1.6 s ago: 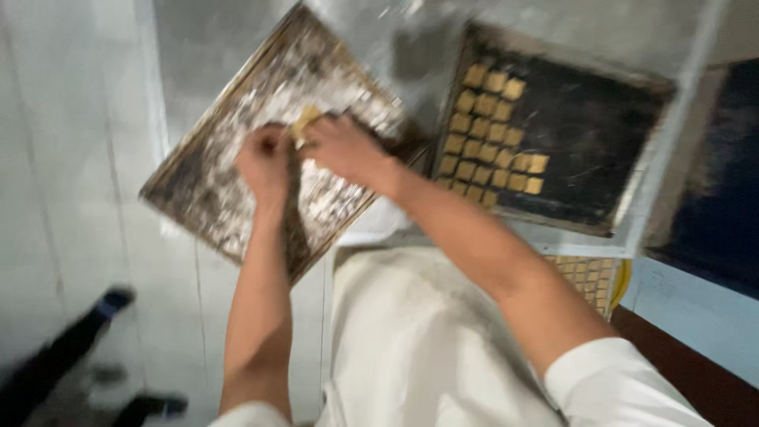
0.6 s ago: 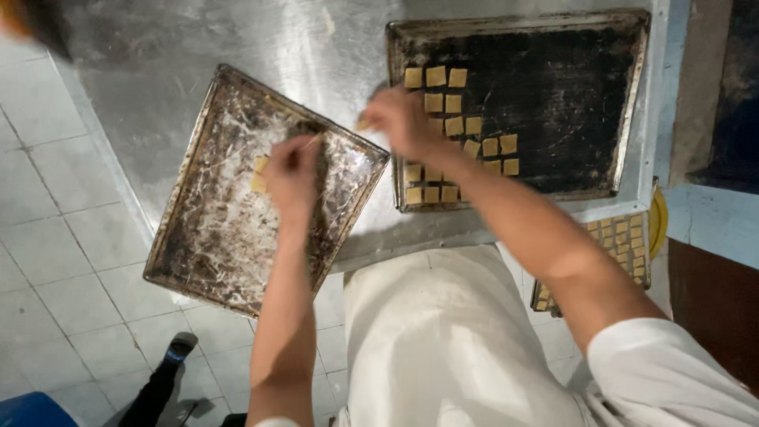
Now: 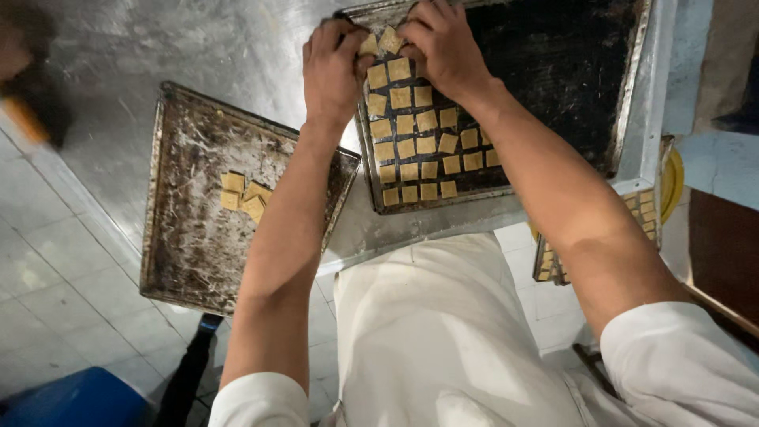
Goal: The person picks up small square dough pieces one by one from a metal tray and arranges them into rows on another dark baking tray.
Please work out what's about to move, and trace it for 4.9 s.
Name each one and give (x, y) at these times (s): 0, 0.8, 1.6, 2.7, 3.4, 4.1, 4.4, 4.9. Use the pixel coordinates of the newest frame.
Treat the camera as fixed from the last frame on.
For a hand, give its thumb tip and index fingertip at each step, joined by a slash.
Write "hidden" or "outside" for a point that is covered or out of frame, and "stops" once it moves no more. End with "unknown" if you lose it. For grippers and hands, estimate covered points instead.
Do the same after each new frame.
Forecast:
square dough piece: (369, 45) (368, 67) stops
square dough piece: (390, 40) (395, 62) stops
square dough piece: (364, 104) (417, 56) stops
square dough piece: hidden hidden (242, 243) hidden (480, 188) (486, 199) stops
square dough piece: hidden hidden (252, 217) (449, 186) (474, 183) (499, 180) (509, 200) (509, 200)
left hand: (368, 59)/(363, 36) (246, 174)/(237, 162) (253, 230)/(249, 224) (389, 221)/(383, 217) (456, 189)/(461, 166) (452, 187)/(454, 176) (380, 96)/(373, 88) (363, 35)/(364, 23)
right hand: (403, 51)/(403, 38) (353, 130)/(349, 117) (268, 210)/(260, 212) (447, 191)/(448, 184) (477, 194)/(475, 180) (487, 189)/(499, 167) (461, 120)/(466, 98) (389, 34)/(395, 11)

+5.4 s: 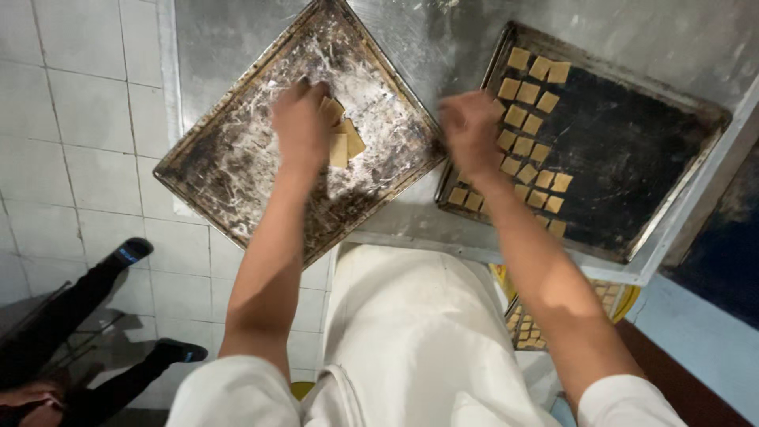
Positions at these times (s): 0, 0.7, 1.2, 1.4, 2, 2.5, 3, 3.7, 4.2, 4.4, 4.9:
square dough piece: hidden (332, 122) (567, 146) (556, 153) (573, 153) (587, 152) stops
square dough piece: hidden (349, 147) (569, 152) (563, 162) (578, 162) (607, 160) stops
left hand: (327, 109)/(330, 95) (333, 128)/(329, 124) (577, 153)/(580, 151) (564, 162)/(586, 150) (565, 160)/(587, 138) (317, 111)/(313, 100) (291, 95)/(290, 95) (324, 62)/(320, 55) (327, 77)/(318, 69) (327, 102)/(319, 89) (353, 89)/(342, 84)
right hand: (446, 116)/(446, 108) (365, 157)/(361, 153) (598, 168)/(592, 168) (590, 174)/(589, 170) (588, 168)/(612, 152) (404, 129)/(406, 119) (339, 96)/(326, 81) (353, 94)/(354, 99) (366, 73)/(362, 77) (364, 72)/(360, 71) (381, 107)/(386, 104)

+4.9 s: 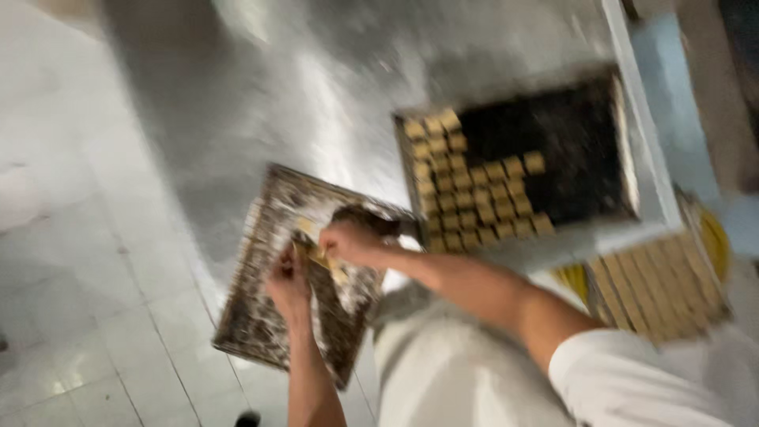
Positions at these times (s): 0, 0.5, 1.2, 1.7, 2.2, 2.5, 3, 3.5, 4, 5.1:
square dough piece: hidden (528, 153) (533, 156) (529, 167) (516, 173) (509, 176) stops
square dough piece: hidden hidden (551, 170) (541, 183) (540, 169) (510, 182) (539, 171) stops
square dough piece: hidden hidden hidden hidden hidden hidden hidden hidden (331, 264) (452, 178)
left hand: (298, 255)/(292, 255) (505, 177)/(505, 167) (501, 170)/(502, 156) (528, 169)/(527, 154) (521, 174)/(528, 161) (380, 225)/(379, 219) (311, 262)/(308, 238) (307, 264)/(307, 251) (319, 276)/(319, 259) (453, 179)/(447, 179)
right hand: (326, 254)/(329, 249) (525, 159)/(527, 156) (546, 161)/(554, 141) (545, 176)/(554, 167) (552, 161)/(553, 156) (502, 182)/(506, 177) (342, 264)/(345, 257) (346, 264)/(342, 261) (350, 250)/(349, 250) (475, 180)/(470, 160)

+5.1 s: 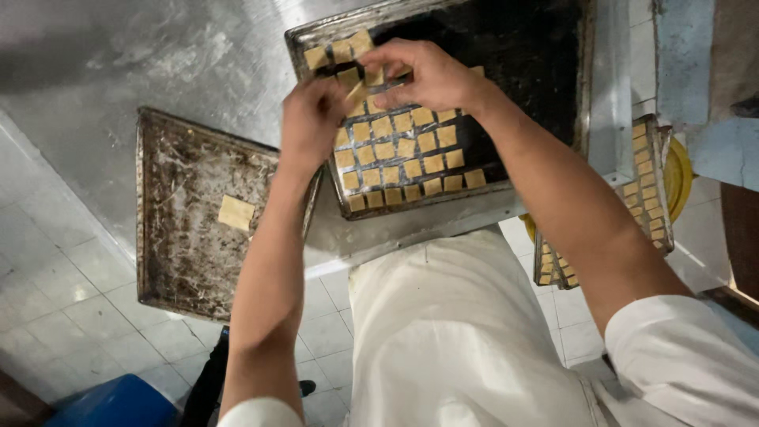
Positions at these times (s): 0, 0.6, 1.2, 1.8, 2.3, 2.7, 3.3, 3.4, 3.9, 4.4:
square dough piece: (355, 95) hidden hidden (397, 27) stops
square dough piece: hidden (405, 35) (415, 26) (425, 17) stops
square dough piece: hidden hidden (418, 58) (416, 55) (467, 50) hidden hidden hidden (444, 47) (444, 47)
left hand: (349, 100)/(341, 100) (362, 51)/(364, 37) (386, 51)/(384, 7) (407, 75)/(394, 49) (401, 58)/(399, 45) (405, 65)/(405, 43) (381, 84)/(381, 41) (350, 114)/(343, 81) (259, 239)/(241, 231) (225, 233)/(222, 224)
right hand: (384, 95)/(375, 65) (408, 29)/(413, 22) (412, 41)/(418, 19) (421, 54)/(432, 41) (469, 46)/(476, 38) (431, 52)/(433, 36) (429, 52)/(429, 36) (424, 73)/(424, 57) (275, 227)/(260, 215) (251, 189)/(246, 187)

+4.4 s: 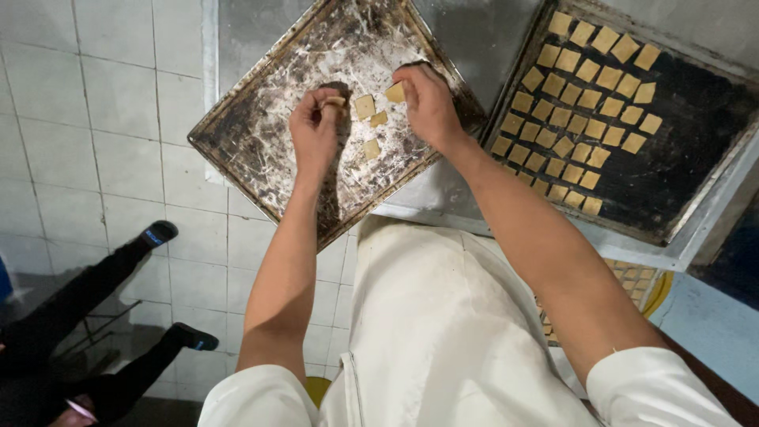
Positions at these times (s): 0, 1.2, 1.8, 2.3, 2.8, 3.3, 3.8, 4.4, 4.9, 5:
square dough piece: (396, 91) (671, 97) (679, 93) stops
square dough piece: (336, 103) hidden (755, 86) outside stops
square dough piece: (371, 149) (371, 149) (371, 149) (371, 149) (371, 149) (360, 135) (478, 161) (605, 179) (651, 176) (651, 176)
square dough piece: (364, 107) (364, 107) (364, 107) (364, 107) (364, 107) (364, 107) (364, 107) (362, 91) (540, 186) (572, 190)
left hand: (332, 104)/(335, 94) (593, 81)/(595, 73) (641, 77)/(662, 69) (671, 99)/(721, 71) (606, 147)/(629, 119) (356, 131)/(356, 121) (425, 147)/(431, 141) (359, 95)/(350, 77) (506, 185)/(518, 173) (459, 152)/(466, 142)
right hand: (403, 82)/(398, 76) (659, 95)/(674, 87) (666, 93)/(691, 74) (694, 109)/(703, 91) (619, 157)/(624, 155) (521, 154)/(524, 151) (476, 160)/(479, 148) (600, 179)/(612, 179) (528, 192)/(523, 194) (552, 188)/(552, 187)

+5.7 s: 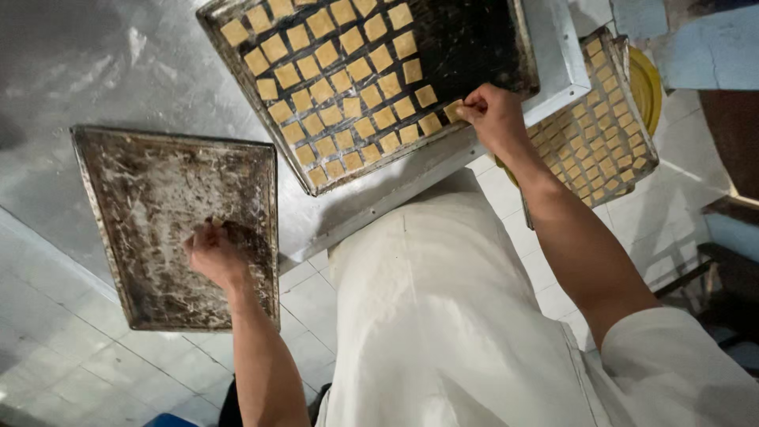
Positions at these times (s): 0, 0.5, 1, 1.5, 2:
small dough piece: (199, 236) (341, 164) (410, 105) (455, 98) (498, 65)
left hand: (217, 230)/(212, 224) (339, 173)/(339, 166) (405, 118)/(402, 119) (420, 137)/(416, 128) (351, 175)/(342, 167)
right hand: (457, 108)/(466, 103) (423, 130)/(412, 110) (420, 118)/(410, 108) (451, 97)/(448, 93) (495, 68)/(498, 51)

